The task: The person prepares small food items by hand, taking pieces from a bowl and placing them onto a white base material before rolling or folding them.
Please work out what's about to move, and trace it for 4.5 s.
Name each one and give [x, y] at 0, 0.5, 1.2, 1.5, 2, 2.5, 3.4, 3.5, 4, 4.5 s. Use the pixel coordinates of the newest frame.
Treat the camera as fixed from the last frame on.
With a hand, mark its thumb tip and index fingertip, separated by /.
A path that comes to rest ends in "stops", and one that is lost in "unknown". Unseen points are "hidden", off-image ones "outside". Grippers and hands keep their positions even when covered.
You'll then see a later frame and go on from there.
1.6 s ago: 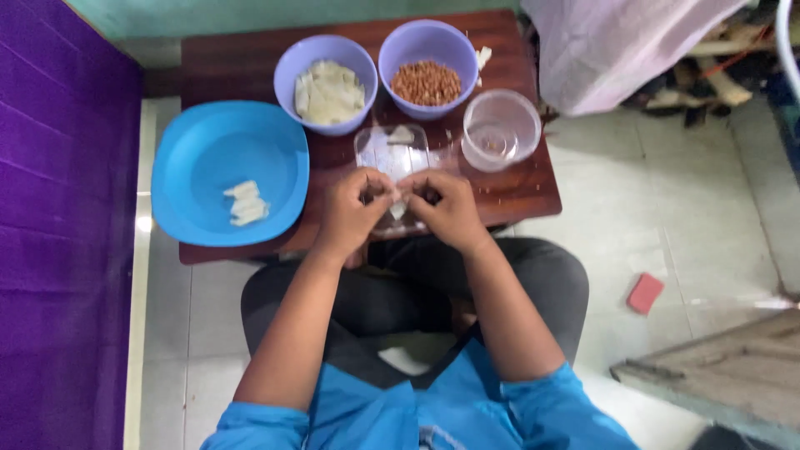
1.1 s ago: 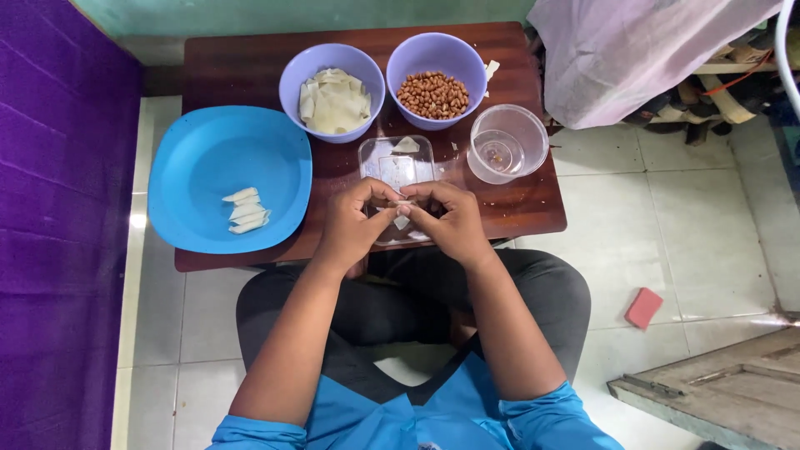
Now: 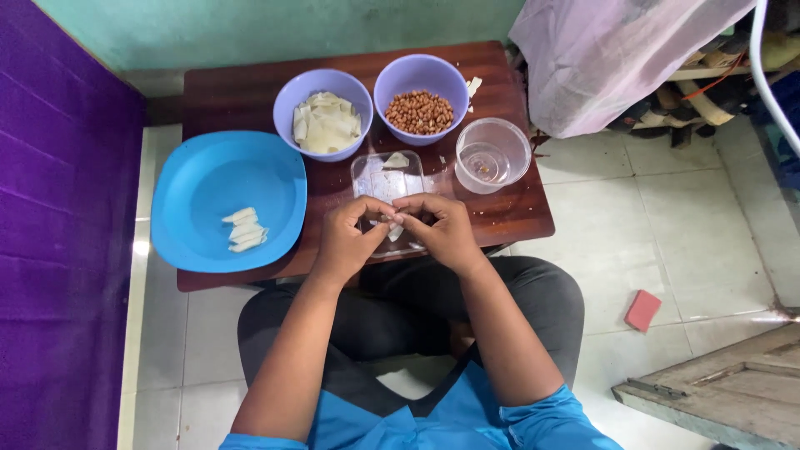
right hand: [397, 221]/[397, 206] [397, 220]/[396, 207] [397, 218]/[396, 207] [397, 218]/[396, 203] [395, 220]/[394, 205] [396, 219]/[399, 208] [396, 216]/[397, 211] [396, 216]/[396, 212] [399, 213]/[395, 220] [399, 214]/[400, 227]

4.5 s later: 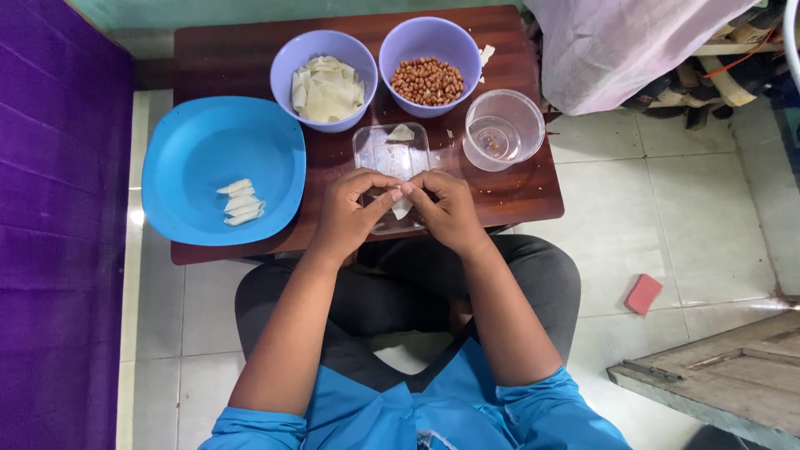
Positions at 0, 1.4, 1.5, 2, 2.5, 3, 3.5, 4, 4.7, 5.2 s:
small white dough wrapper: [401, 205] [399, 196] [399, 197] [401, 196] [400, 200] [401, 191] [402, 190] [404, 189] [404, 196] [403, 197]
right hand: [404, 186]/[404, 199] [402, 192]/[400, 176] [400, 194]/[399, 175] [399, 193]/[401, 170] [401, 196]/[401, 175] [400, 194]/[401, 176] [399, 193]/[400, 176] [401, 195]/[401, 177] [399, 202]/[399, 185] [399, 205]/[400, 180]

